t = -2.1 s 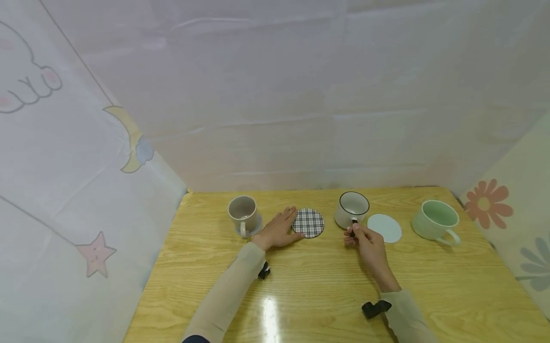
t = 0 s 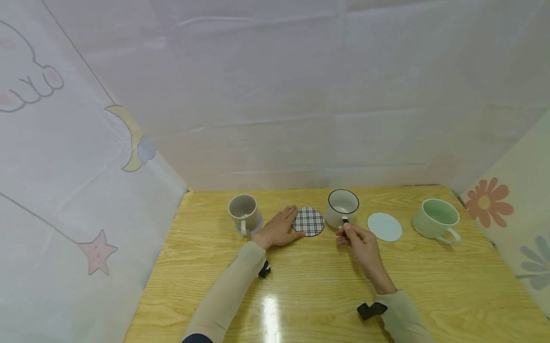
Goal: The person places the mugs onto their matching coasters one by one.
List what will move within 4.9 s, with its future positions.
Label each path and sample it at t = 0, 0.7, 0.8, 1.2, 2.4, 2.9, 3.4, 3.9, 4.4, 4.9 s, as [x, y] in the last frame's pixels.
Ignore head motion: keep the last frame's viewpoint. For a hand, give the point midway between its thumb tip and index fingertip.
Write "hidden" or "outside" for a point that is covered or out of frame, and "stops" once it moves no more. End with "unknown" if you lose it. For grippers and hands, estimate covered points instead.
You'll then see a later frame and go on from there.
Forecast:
white mug with black rim: [342, 209] [337, 208] [336, 207] [333, 208] [328, 208] [325, 210] [323, 209] [319, 208] stops
right hand: [348, 229] [343, 228] [342, 228] [339, 229] [334, 230] [331, 231] [328, 231] [325, 229] [323, 228] [321, 228]

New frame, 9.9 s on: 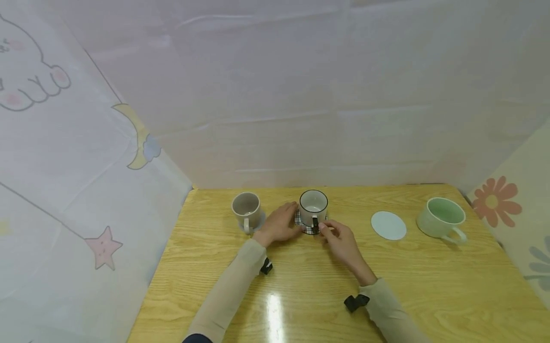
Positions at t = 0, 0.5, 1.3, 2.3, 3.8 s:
left hand: [307, 216] [300, 209] [308, 202] [326, 202] [349, 202]
right hand: [325, 225] [330, 224] [340, 222] [364, 221] [412, 218]

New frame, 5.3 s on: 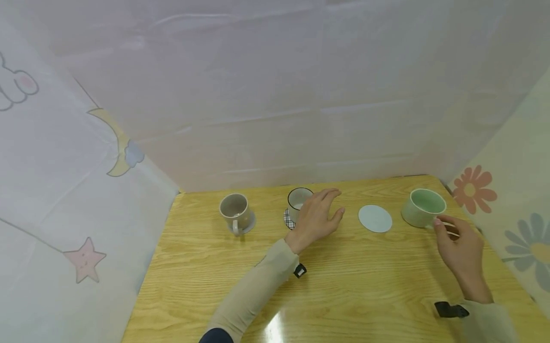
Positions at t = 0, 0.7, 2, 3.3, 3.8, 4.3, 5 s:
left hand: [349, 201] [355, 202] [362, 204] [370, 210] [373, 213] stops
right hand: [446, 220] [456, 222] [455, 227] [444, 224] [444, 224] [444, 223] [440, 226]

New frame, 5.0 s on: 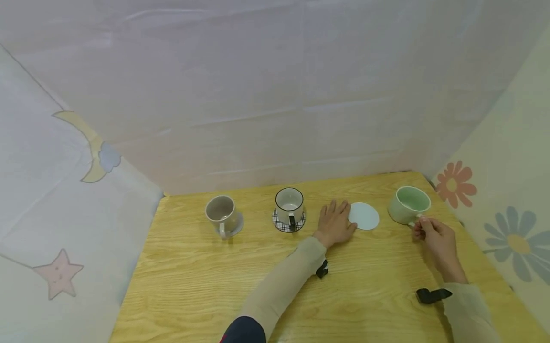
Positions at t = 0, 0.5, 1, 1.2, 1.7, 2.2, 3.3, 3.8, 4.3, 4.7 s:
light green mug: [410, 206] [409, 206] [411, 206] [412, 205] [415, 204] [414, 203] [405, 200] [402, 201] [394, 202] [389, 203]
right hand: [425, 222] [422, 223] [422, 222] [424, 221] [427, 221] [429, 222] [418, 220] [413, 222] [406, 221] [401, 221]

